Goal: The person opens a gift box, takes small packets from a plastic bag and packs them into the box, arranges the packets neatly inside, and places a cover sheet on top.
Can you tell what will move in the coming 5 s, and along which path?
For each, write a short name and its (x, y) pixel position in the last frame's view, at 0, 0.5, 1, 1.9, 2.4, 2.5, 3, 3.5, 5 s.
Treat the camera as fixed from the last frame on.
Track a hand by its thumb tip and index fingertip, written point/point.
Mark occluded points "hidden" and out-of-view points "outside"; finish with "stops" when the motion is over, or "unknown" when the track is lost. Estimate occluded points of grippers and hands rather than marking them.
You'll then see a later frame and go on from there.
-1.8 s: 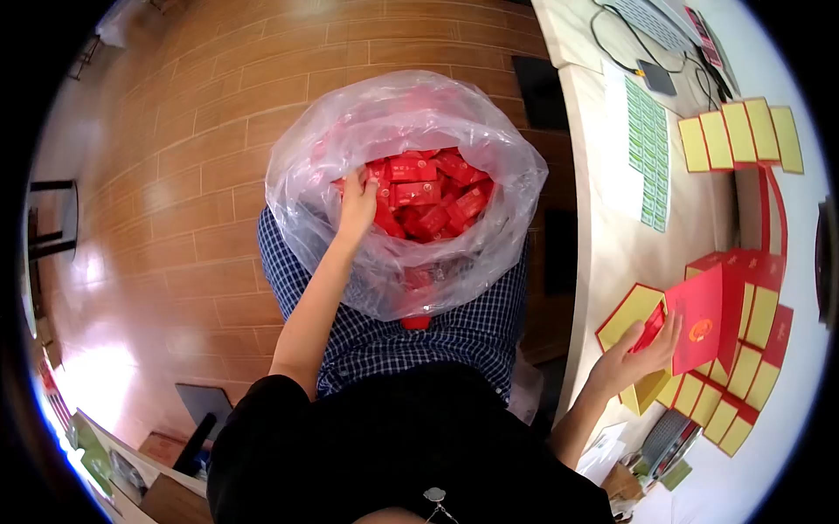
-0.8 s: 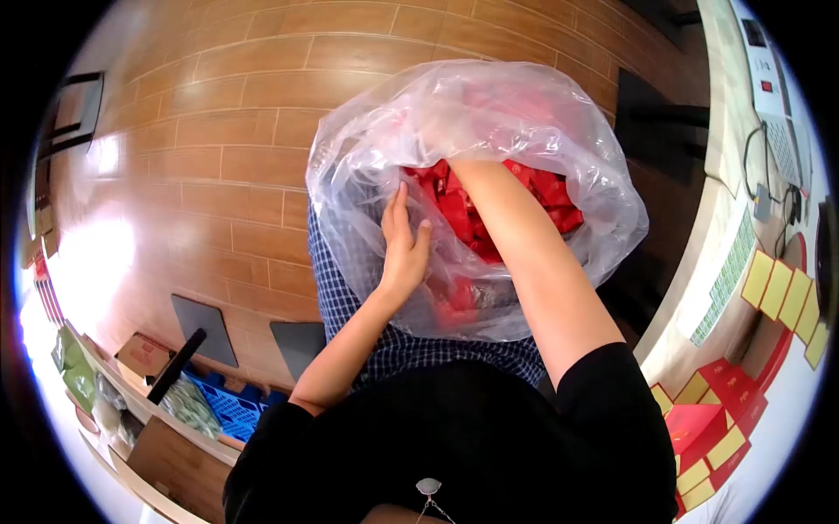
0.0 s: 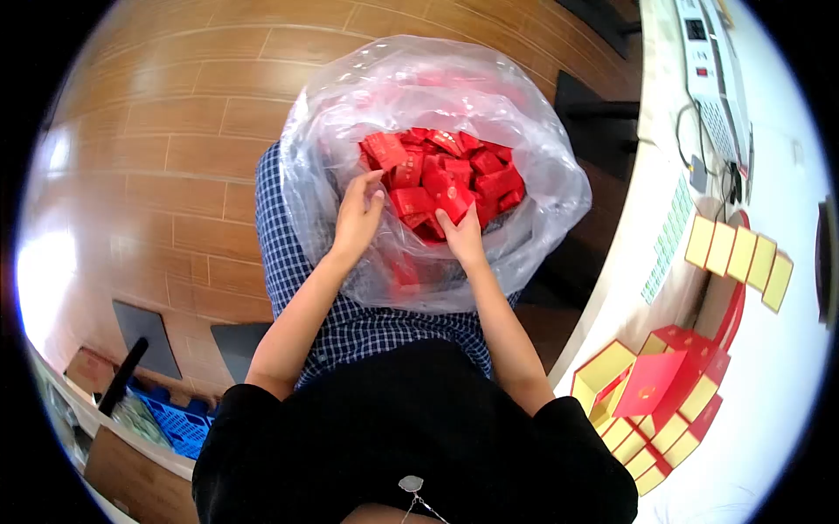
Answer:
bunch of red packets: (454, 200) (423, 238) (425, 223) (392, 199) (395, 219) (392, 216) (384, 218) (402, 215) (585, 360)
left hand: (380, 193)/(379, 172) (424, 212)/(435, 213) (402, 205)/(409, 194) (426, 220)/(398, 170) (412, 205)/(401, 196) (407, 199)/(399, 195) (406, 213)/(395, 203) (416, 216)/(397, 190) (612, 395)/(638, 332)
right hand: (438, 209)/(454, 193) (456, 234)/(440, 239) (456, 239)/(456, 226) (462, 215)/(459, 204) (429, 236)/(426, 214) (412, 264)/(415, 234) (471, 204)/(478, 195) (434, 228)/(424, 228) (628, 379)/(638, 351)

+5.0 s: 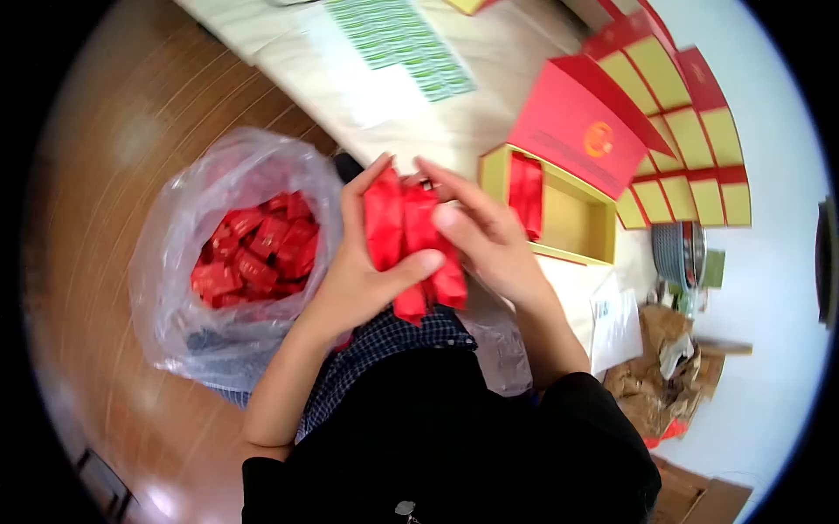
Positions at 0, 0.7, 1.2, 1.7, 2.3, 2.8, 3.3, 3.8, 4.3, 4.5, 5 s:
bunch of red packets: (413, 242) (577, 207) (570, 209) (567, 213) (539, 200) (545, 204) (551, 208) stops
bunch of red packets: hidden hidden hidden hidden hidden hidden (283, 274) (250, 310) (242, 323) (242, 324) (260, 317)
left hand: (438, 252)/(384, 161) (588, 177)/(569, 158) (574, 176)/(564, 163) (575, 188)/(573, 165) (526, 215)/(487, 161) (297, 270)/(296, 259) (266, 316)/(267, 308) (259, 303)/(239, 302) (249, 317)/(234, 315) (244, 315)/(237, 314) (246, 305)/(244, 305)
right hand: (437, 211)/(425, 167) (592, 186)/(579, 173) (579, 189)/(576, 173) (586, 193)/(586, 195) (543, 177)/(551, 180) (431, 194)/(421, 166) (275, 269)/(281, 261) (271, 297)/(275, 309) (270, 292)/(271, 274) (263, 291)/(271, 276) (258, 302)/(281, 301)

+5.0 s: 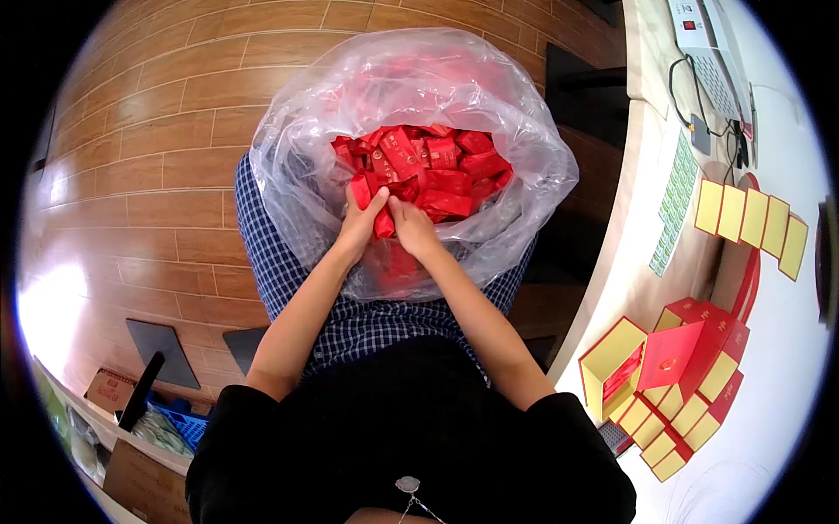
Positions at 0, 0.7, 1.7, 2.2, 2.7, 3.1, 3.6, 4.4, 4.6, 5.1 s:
bunch of red packets: (372, 206) (365, 201) (394, 205) (391, 213) (386, 212) (410, 214) (636, 394) (631, 408) (629, 407) (622, 403)
left hand: (383, 189)/(367, 178) (374, 181)/(359, 175) (412, 208)/(381, 171) (407, 207)/(375, 173) (403, 200)/(375, 175) (427, 198)/(415, 173) (639, 391)/(673, 329) (642, 402)/(646, 376) (644, 401)/(644, 381) (634, 386)/(645, 379)
right hand: (390, 197)/(396, 211) (410, 158)/(422, 146) (406, 189)/(409, 156) (453, 173)/(456, 167) (449, 214)/(455, 199) (516, 239)/(518, 236) (659, 371)/(659, 356) (646, 401)/(643, 383) (644, 398)/(641, 381) (638, 392)/(636, 388)

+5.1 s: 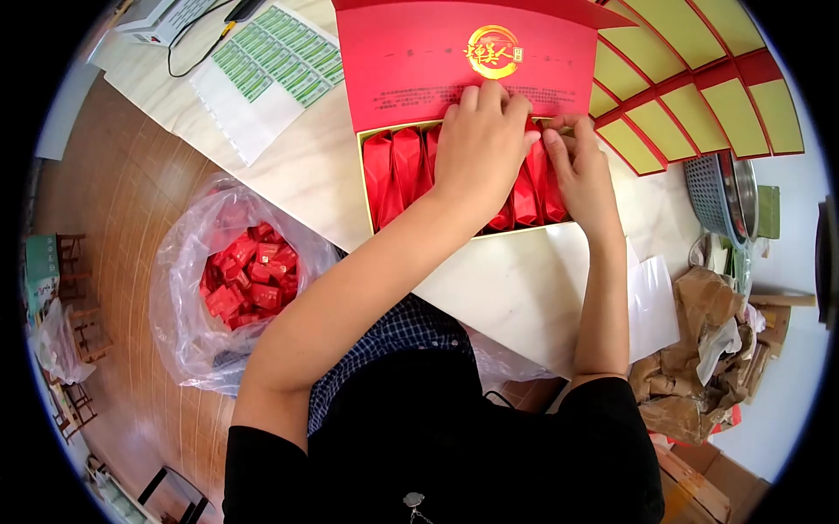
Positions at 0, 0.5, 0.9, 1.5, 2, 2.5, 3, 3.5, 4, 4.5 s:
bunch of red packets: (534, 183) (507, 174) (490, 166) (511, 197) stops
bunch of red packets: hidden hidden hidden hidden hidden (229, 315) (242, 344) (242, 348) (252, 350) (259, 344)
left hand: (532, 137)/(520, 111) (368, 162)/(337, 113) (389, 206)/(338, 154) (241, 302)/(243, 292) (244, 345)/(245, 336) (235, 340)/(241, 334) (232, 340)/(238, 332) (232, 346)/(242, 330) (266, 341)/(240, 327) (257, 334)/(242, 328)
right hand: (552, 130)/(554, 126) (543, 133)/(549, 148) (483, 140)/(512, 137) (209, 282)/(204, 273) (218, 299)/(207, 287) (240, 311)/(232, 303) (260, 344)/(241, 333) (240, 349)/(230, 339) (241, 352)/(227, 338) (237, 301)/(237, 301)

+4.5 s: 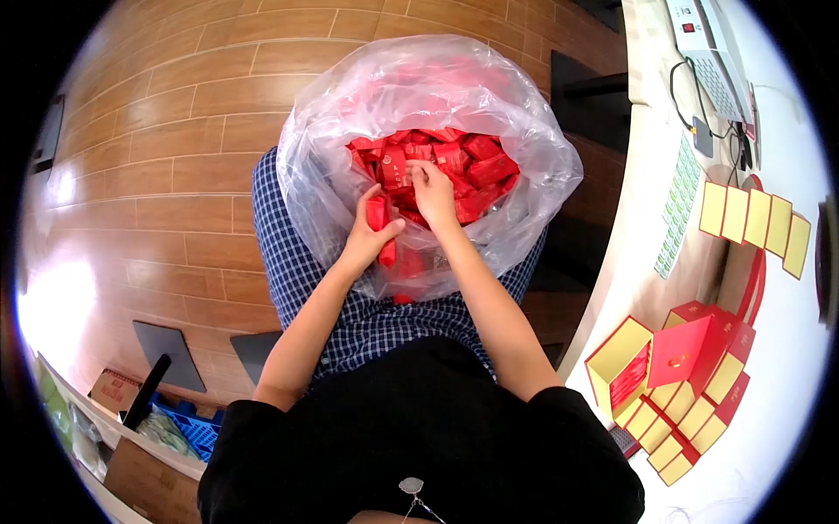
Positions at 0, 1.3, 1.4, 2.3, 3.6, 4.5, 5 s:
bunch of red packets: (381, 225) (387, 221) (395, 222) (409, 204) (641, 410) (612, 400) (626, 395)
left hand: (402, 224)/(378, 185) (407, 222)/(377, 181) (412, 231)/(381, 182) (427, 200)/(419, 184) (648, 418)/(662, 386) (643, 392)/(651, 386) (646, 367)/(657, 338)
right hand: (414, 167)/(407, 163) (418, 224)/(403, 200) (410, 206)/(406, 188) (483, 187)/(471, 182) (663, 412)/(660, 397) (636, 393)/(642, 394) (645, 387)/(651, 390)

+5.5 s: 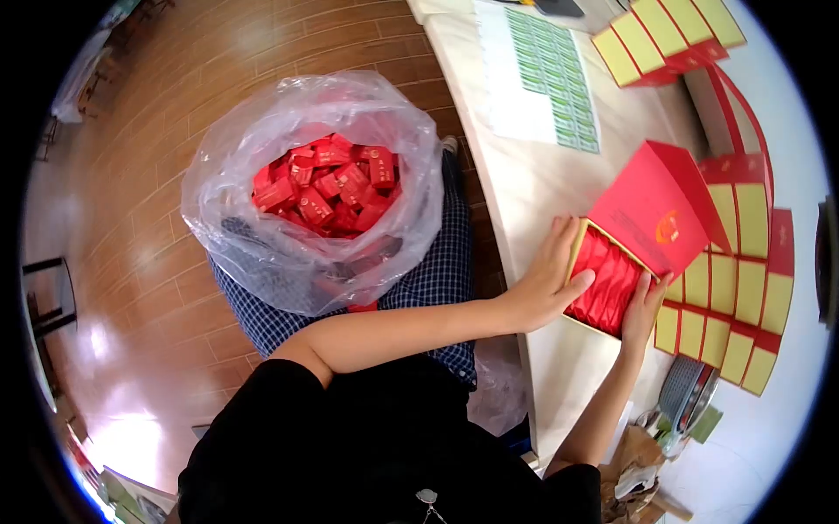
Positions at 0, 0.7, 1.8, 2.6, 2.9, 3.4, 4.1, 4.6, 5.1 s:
bunch of red packets: hidden hidden (309, 229) (327, 244) (315, 221) (555, 294) (692, 320) (685, 312) (673, 305)
left hand: (590, 277)/(571, 218) (315, 241)/(324, 237) (306, 211)/(316, 213) (322, 225)/(316, 213) (294, 224)/(302, 193) (495, 386)/(518, 214) (653, 307)/(659, 304) (644, 313)/(635, 305) (649, 300)/(644, 297)
right hand: (647, 272)/(671, 271) (361, 202)/(362, 186) (371, 178)/(391, 169) (333, 223)/(343, 228) (312, 238)/(327, 214) (532, 287)/(628, 263) (698, 310)/(722, 315) (686, 303)/(712, 304) (667, 307)/(689, 297)

